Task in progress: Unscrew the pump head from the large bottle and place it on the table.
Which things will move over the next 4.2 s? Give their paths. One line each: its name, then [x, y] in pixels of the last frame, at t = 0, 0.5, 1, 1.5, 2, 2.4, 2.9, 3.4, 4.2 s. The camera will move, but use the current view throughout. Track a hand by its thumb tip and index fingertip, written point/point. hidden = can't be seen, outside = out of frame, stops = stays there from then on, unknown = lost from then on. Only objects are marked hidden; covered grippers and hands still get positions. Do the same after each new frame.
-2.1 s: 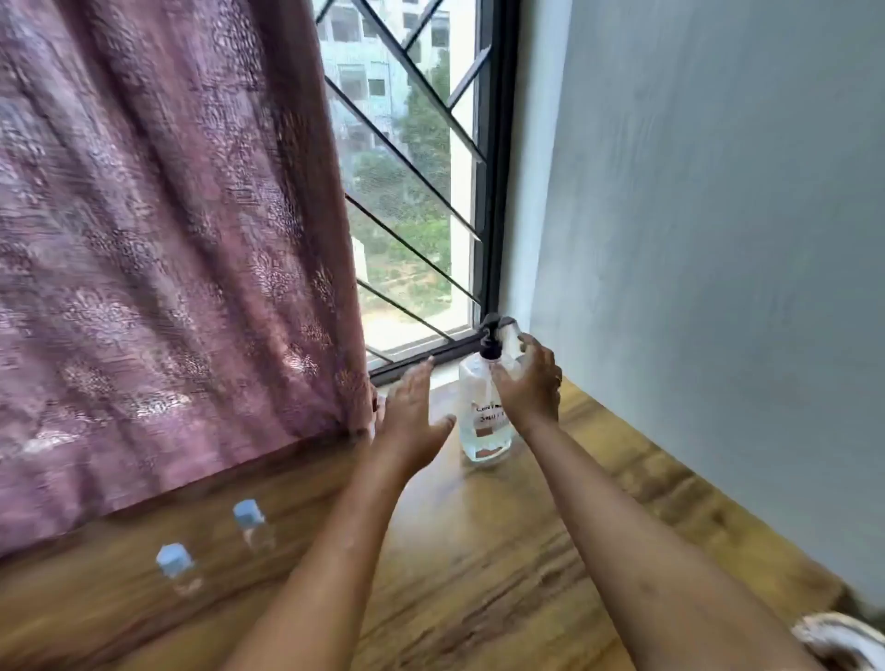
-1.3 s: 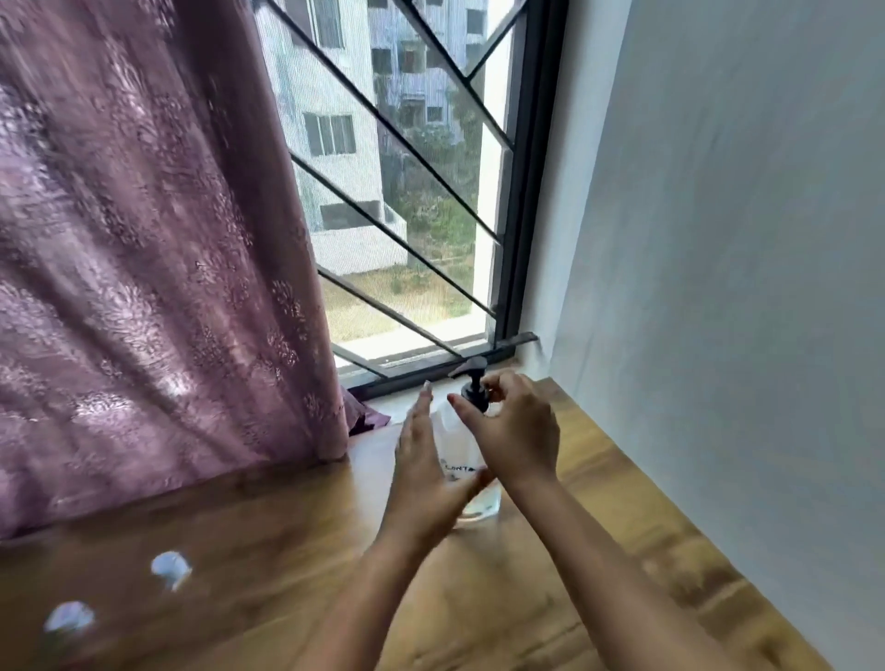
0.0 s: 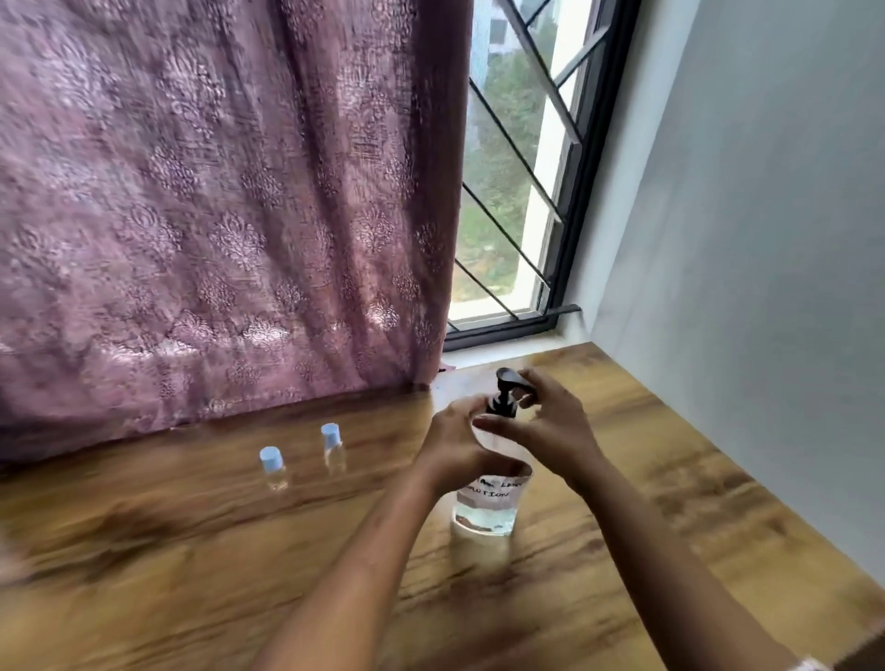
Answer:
large clear labelled solution bottle: [491, 481] [481, 499] [485, 499] [479, 585] [476, 606] [477, 560] [477, 564] [475, 553] [472, 493]
black pump head with tube: [506, 393] [494, 416] [492, 428] [497, 519] [494, 531] [499, 502] [495, 491] [531, 460] [786, 467]
left hand: [533, 472]/[515, 416] [521, 499]/[479, 412] [515, 496]/[485, 438] [520, 588]/[480, 496] [522, 629]/[473, 518] [506, 584]/[462, 487] [502, 590]/[462, 492] [494, 584]/[458, 514] [489, 524]/[443, 479]
right hand: [473, 420]/[499, 390] [470, 446]/[473, 405] [490, 443]/[478, 401] [470, 530]/[474, 494] [457, 541]/[479, 497] [463, 514]/[477, 468] [463, 495]/[480, 465] [490, 462]/[497, 435] [694, 439]/[702, 407]

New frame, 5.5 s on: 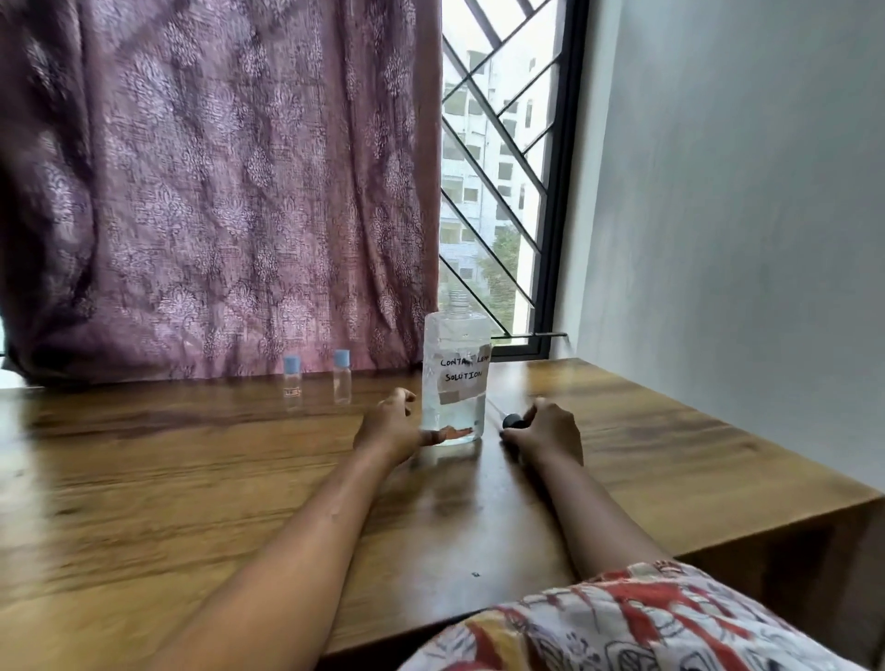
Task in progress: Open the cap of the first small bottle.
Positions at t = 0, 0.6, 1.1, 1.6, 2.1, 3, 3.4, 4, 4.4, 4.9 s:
small clear bottle: [342, 385] [342, 385] [342, 385] [328, 389] [335, 414] [345, 431] stops
small blue cap: [342, 358] [342, 358] [342, 358] [330, 358] [337, 380] [342, 397] [343, 396] [343, 395] [344, 395] [348, 370]
left hand: [449, 432]/[412, 396] [329, 431]/[304, 392] [296, 407]/[281, 380] [311, 409]/[296, 379] [351, 432]/[332, 388] [355, 443]/[345, 421] stops
right hand: [502, 433]/[524, 424] [360, 392]/[363, 385] [338, 378]/[368, 375] [315, 389]/[329, 383] [310, 418]/[333, 410] [339, 405]/[338, 399] [321, 409]/[339, 389] [328, 406]/[334, 393] [325, 405]/[337, 391] [344, 378]/[334, 356]

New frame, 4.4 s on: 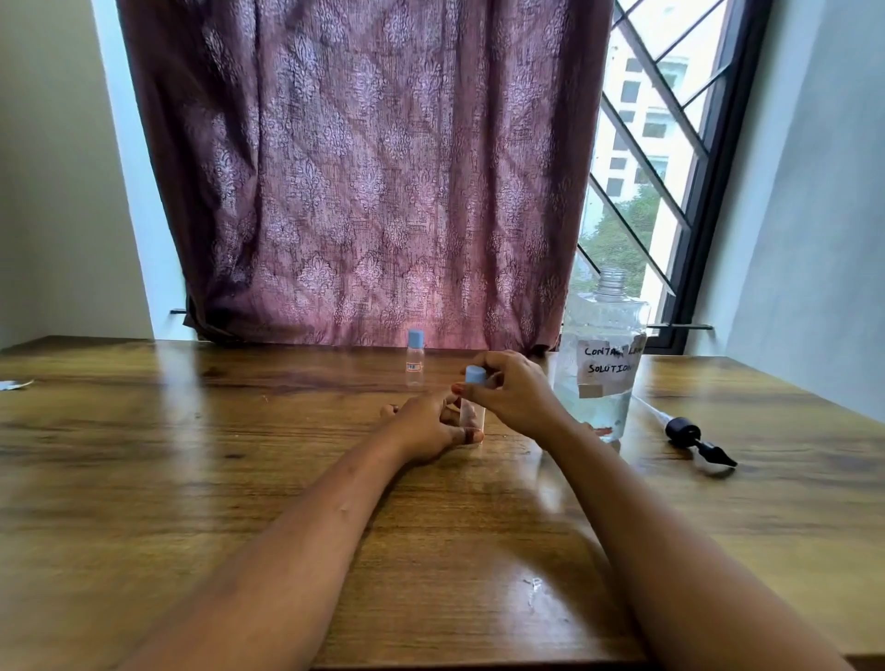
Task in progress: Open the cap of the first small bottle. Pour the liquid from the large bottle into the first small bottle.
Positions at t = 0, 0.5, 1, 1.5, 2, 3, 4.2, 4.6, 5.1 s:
large clear labelled solution bottle: [600, 360] [600, 360] [600, 360] [600, 360] [600, 360] [571, 366] [553, 379] stops
small clear bottle: [472, 414] [470, 411] [455, 408] stops
small blue cap: [476, 376] [484, 350] [492, 392] [494, 409] stops
left hand: [482, 426]/[468, 394] [482, 427]/[467, 396] [464, 424]/[454, 400] [470, 421]/[455, 389] [472, 393]/[453, 363] [470, 389]/[452, 376] [465, 386]/[447, 371] stops
right hand: [456, 385]/[466, 372] [478, 358]/[468, 335] [479, 393]/[491, 393] [483, 422]/[494, 393] [578, 317]/[645, 291] [563, 395]/[581, 318] [559, 402]/[534, 329] [559, 399]/[529, 327] [564, 394]/[528, 321]

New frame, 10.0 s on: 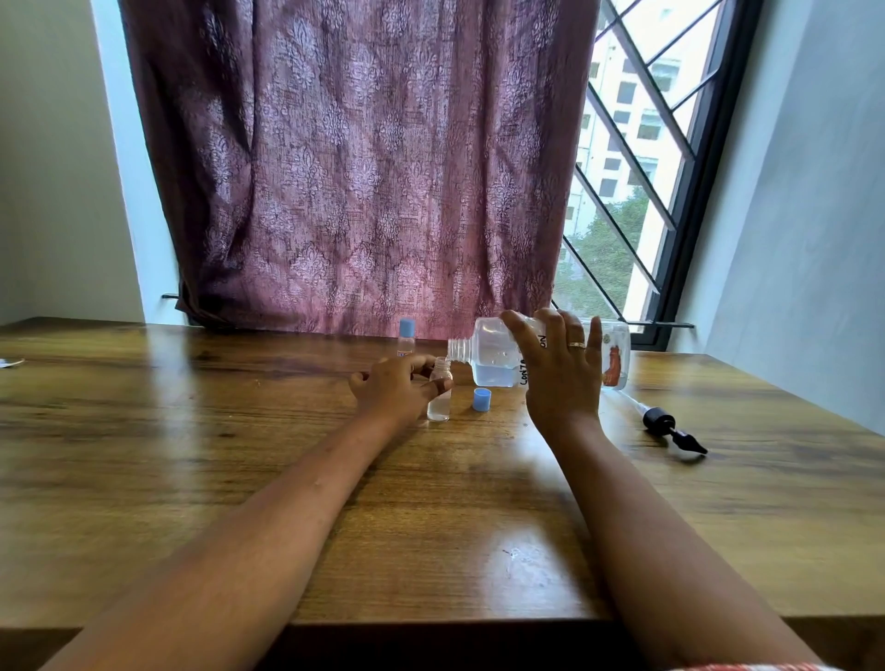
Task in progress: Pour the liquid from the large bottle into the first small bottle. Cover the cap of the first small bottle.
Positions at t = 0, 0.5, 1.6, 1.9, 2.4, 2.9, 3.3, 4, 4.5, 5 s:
large clear labelled solution bottle: [542, 353] [543, 353] [543, 353] [543, 353] [543, 354] [540, 353] [566, 351] stops
small blue cap: [481, 398] [481, 398] [481, 398] [481, 398] [481, 398] [481, 398] [481, 398] [486, 375] [489, 357] [449, 354]
right hand: [549, 380]/[512, 312] [551, 375]/[511, 309] [552, 378]/[511, 309] [554, 381]/[512, 309] [553, 377]/[512, 309] [544, 374]/[536, 296] [528, 363]/[605, 308] [471, 397]/[457, 385] [476, 359]/[479, 348] [446, 360]/[448, 342]

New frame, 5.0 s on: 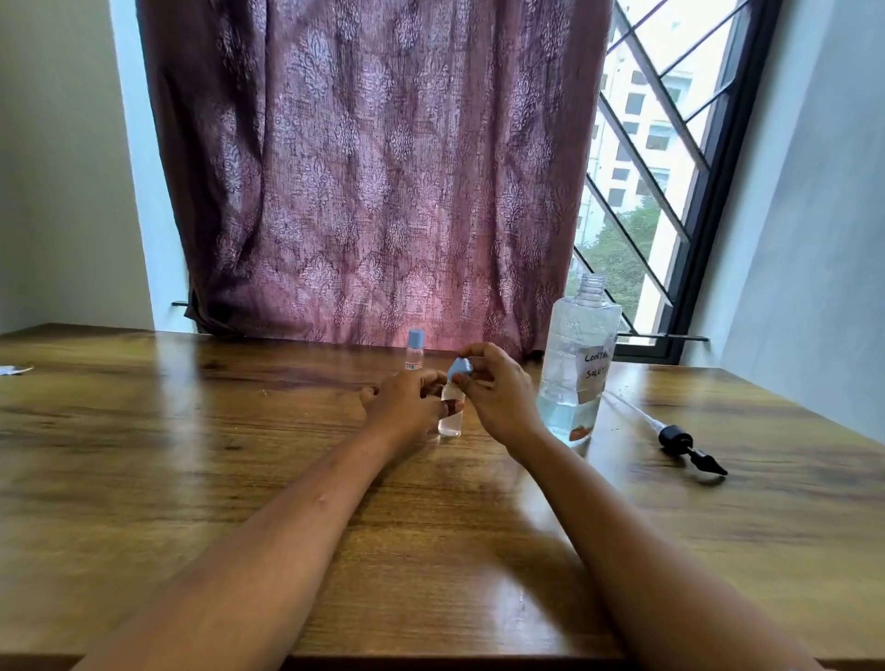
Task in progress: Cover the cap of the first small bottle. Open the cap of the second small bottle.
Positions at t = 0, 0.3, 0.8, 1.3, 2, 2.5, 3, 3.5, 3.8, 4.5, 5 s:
small clear bottle: [451, 407] [451, 408] [449, 410] [453, 408] [453, 410] [455, 410] [457, 394] [455, 368] stops
small blue cap: [459, 368] [456, 371] [455, 374] [457, 372] [457, 375] [460, 372] [468, 361] [460, 341] stops
small clear bottle with blue cap: [413, 353] [413, 353] [413, 353] [413, 353] [413, 353] [413, 353] [413, 353] [413, 353] [413, 353] [435, 375] [456, 406]
left hand: [464, 393]/[456, 385] [463, 394]/[452, 392] [457, 412]/[459, 386] [466, 409]/[457, 386] [467, 409]/[451, 392] [467, 403]/[457, 384] [423, 402]/[417, 367] [376, 383]/[379, 354] [384, 383]/[385, 356] [447, 391]/[434, 383] [467, 417]/[459, 404]
right hand: [455, 373]/[457, 355] [452, 376]/[451, 358] [427, 378]/[432, 368] [445, 372]/[472, 365] [460, 355]/[457, 338] [454, 377]/[453, 353] [453, 391]/[467, 374] [451, 364]/[464, 350] [437, 327]/[468, 288] [425, 360]/[428, 345] [446, 371]/[459, 372]

